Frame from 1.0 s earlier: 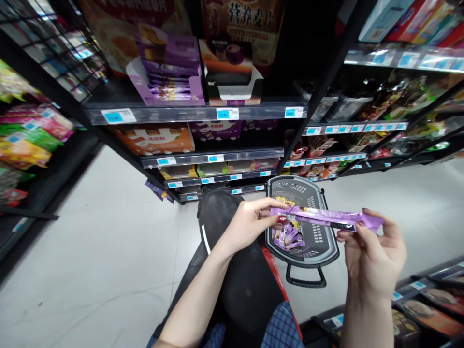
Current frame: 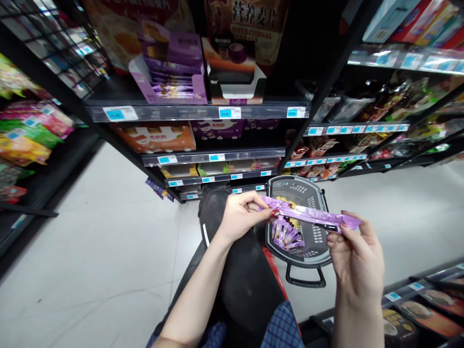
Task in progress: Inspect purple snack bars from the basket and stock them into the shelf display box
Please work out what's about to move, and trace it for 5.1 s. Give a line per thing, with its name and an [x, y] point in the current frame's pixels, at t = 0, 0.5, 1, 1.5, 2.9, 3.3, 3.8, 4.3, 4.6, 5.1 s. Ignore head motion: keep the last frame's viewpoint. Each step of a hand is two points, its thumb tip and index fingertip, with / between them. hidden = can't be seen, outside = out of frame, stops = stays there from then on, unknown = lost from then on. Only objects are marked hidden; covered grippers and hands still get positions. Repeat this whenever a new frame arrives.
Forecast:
purple snack bar: [310, 214] [303, 208] [303, 213] [296, 240] [314, 214] [321, 224] [322, 209] [320, 204] [327, 210] [332, 216]
left hand: [276, 214]/[266, 212] [268, 199]/[262, 187] [277, 212]/[280, 205] [288, 265]/[282, 255] [318, 250]/[310, 250] [323, 258]/[314, 260] [316, 236]/[317, 234] [314, 237]/[319, 226] [308, 242]/[313, 241] [303, 243]/[312, 220]

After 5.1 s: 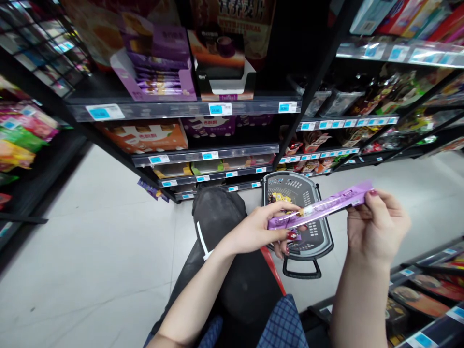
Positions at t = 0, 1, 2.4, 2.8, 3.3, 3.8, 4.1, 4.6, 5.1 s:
purple snack bar: [321, 208] [310, 208] [299, 204] [301, 204] [303, 227] [311, 222] [316, 210] [312, 201] [309, 210]
left hand: [293, 235]/[303, 212] [277, 219]/[279, 199] [272, 195]/[276, 187] [270, 192]/[274, 186] [257, 227]/[254, 233] [252, 273]/[281, 222] [302, 242]/[310, 237] [320, 229]/[313, 227] [316, 230]/[322, 262]
right hand: [366, 193]/[371, 193] [351, 218]/[366, 192] [320, 205]/[340, 199] [319, 204]/[338, 198] [333, 234]/[342, 239] unknown

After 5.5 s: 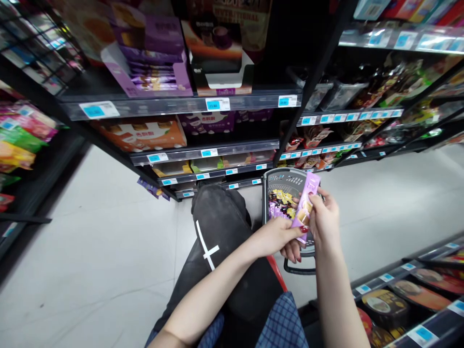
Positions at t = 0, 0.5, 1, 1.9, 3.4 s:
purple snack bar: [306, 205] [322, 201] [335, 205] [249, 202] [299, 197]
left hand: [310, 231]/[303, 248] [311, 237]/[310, 251] [315, 251]/[310, 246] [233, 185]/[234, 206] [246, 189]/[259, 190]
right hand: [308, 193]/[315, 188] [326, 192]/[333, 188] [366, 189]/[331, 179] [272, 215]/[270, 216] [341, 203]/[343, 193]

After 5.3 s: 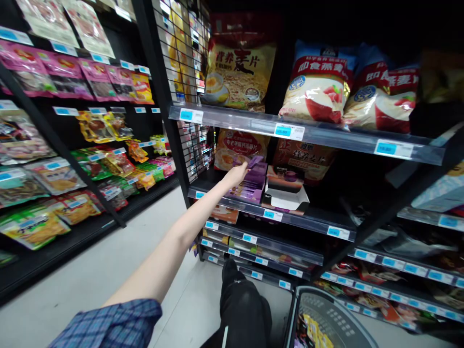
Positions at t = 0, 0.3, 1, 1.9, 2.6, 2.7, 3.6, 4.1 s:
purple snack bar: [251, 164] [235, 233] [221, 342] outside outside outside [221, 341] outside
left hand: [249, 171]/[249, 168] [239, 226]/[241, 225] outside/[191, 312] [211, 326]/[213, 311] [199, 327]/[201, 314] [197, 327]/[200, 315] outside/[206, 341] [208, 297]/[223, 296]

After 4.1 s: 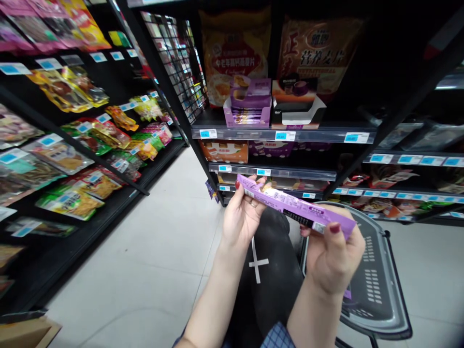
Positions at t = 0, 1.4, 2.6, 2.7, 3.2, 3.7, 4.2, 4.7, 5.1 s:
purple snack bar: [291, 206] [286, 199] [308, 210] [305, 212] [300, 215] [298, 212] [318, 216] [303, 205] [269, 200]
left hand: [241, 181]/[255, 176] [245, 187]/[255, 175] [259, 191]/[255, 208] [273, 210]/[266, 220] [312, 256]/[309, 249] [311, 249]/[305, 244] [313, 246]/[303, 245] [275, 197]/[271, 192] [262, 198]/[255, 186]
right hand: [329, 218]/[317, 210] [334, 201]/[323, 205] [346, 212]/[341, 220] [345, 207]/[342, 223] [308, 203]/[305, 200] [300, 203]/[300, 199] [331, 207]/[314, 198] [325, 204]/[315, 196] [293, 195]/[286, 201]

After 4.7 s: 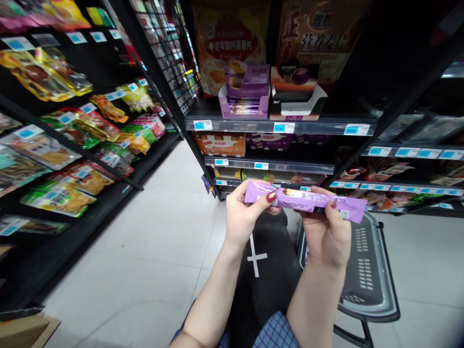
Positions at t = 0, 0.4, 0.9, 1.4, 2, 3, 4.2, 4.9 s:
purple snack bar: [304, 200] [269, 195] [281, 193] [287, 211] [287, 214] [291, 210] [297, 198] [290, 192]
left hand: [276, 192]/[271, 186] [262, 193]/[255, 180] [251, 182]/[242, 164] [267, 214]/[268, 205] [264, 215]/[268, 216] [269, 208]/[263, 194] [264, 194]/[270, 185] [246, 180]/[254, 174]
right hand: [329, 198]/[317, 190] [294, 190]/[286, 195] [312, 194]/[325, 183] [308, 218]/[315, 209] [312, 228]/[309, 225] [304, 213]/[331, 215] [331, 202]/[336, 193] [330, 200]/[330, 195]

